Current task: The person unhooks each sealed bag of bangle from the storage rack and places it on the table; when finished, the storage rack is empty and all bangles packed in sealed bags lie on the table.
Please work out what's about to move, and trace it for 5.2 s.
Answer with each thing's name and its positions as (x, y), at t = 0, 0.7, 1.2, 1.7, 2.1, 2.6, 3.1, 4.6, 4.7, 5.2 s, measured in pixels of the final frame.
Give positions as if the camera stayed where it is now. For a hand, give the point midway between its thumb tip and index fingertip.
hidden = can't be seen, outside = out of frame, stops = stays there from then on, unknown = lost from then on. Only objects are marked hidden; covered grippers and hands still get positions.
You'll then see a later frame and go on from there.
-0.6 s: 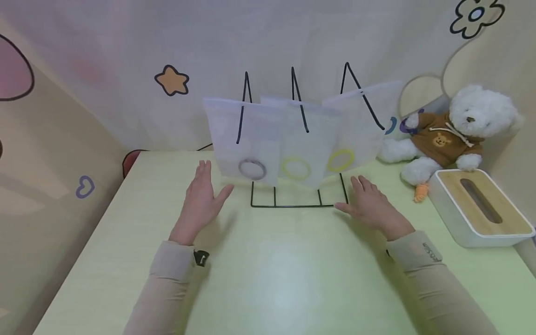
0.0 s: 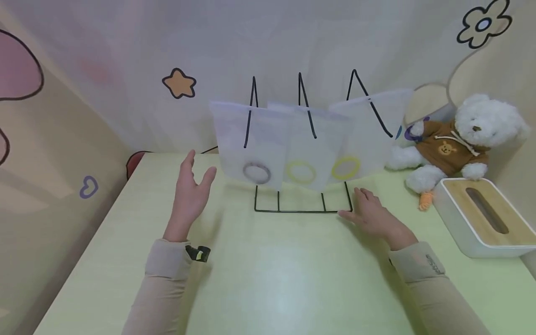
left hand: (211, 159) (211, 154) (220, 151) (221, 150) (222, 149) (224, 150) (226, 150) (223, 148) (224, 148) (228, 149)

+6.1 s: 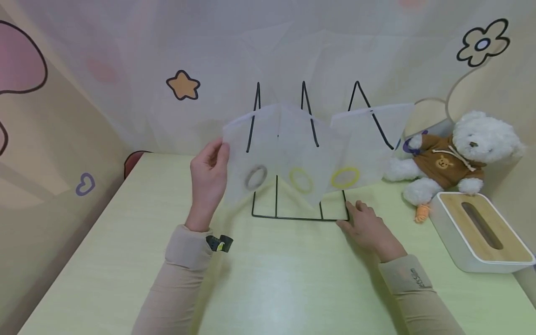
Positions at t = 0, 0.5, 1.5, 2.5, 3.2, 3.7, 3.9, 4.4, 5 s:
sealed bag with brown bangle: (252, 154) (251, 156) (249, 160) (252, 156) (251, 156) (250, 158) (248, 161) (244, 166) (241, 171)

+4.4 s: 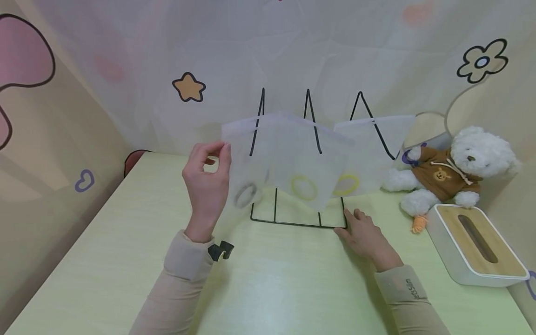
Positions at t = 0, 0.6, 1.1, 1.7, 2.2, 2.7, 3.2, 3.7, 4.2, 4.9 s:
sealed bag with brown bangle: (247, 169) (244, 174) (240, 186) (237, 190) (234, 195) (224, 199) (213, 202) (189, 211) (164, 218) (151, 218)
left hand: (234, 147) (231, 150) (226, 153) (220, 156) (215, 159) (199, 160) (186, 163) (163, 172) (133, 178) (113, 182)

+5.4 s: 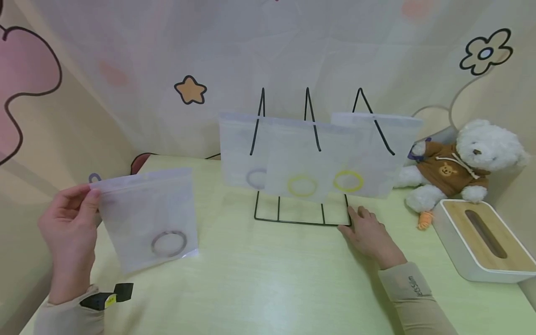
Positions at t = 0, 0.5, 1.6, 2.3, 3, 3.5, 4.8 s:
sealed bag with brown bangle: (149, 220) (151, 226) (159, 257) (163, 264) (164, 266) stops
left hand: (112, 186) (119, 188) (145, 207) (154, 210) (156, 214) (157, 216) (159, 218)

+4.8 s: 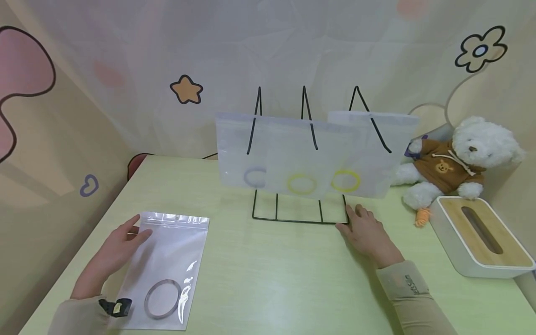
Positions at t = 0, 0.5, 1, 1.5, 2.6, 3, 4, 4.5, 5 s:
left hand: (156, 219) (156, 222) (155, 224) (156, 222) (174, 207) (191, 192) (218, 166) (225, 157) (225, 154)

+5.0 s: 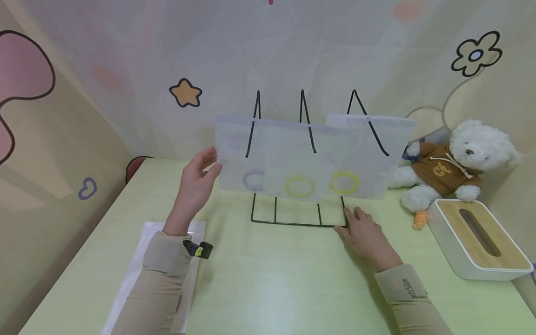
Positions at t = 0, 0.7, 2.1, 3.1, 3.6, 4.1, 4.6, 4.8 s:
sealed bag with purple bangle: (250, 155) (251, 158) (249, 161) (246, 164) (244, 169) (242, 172) stops
left hand: (224, 157) (228, 155) (240, 148) (240, 149) (238, 150) (235, 152) stops

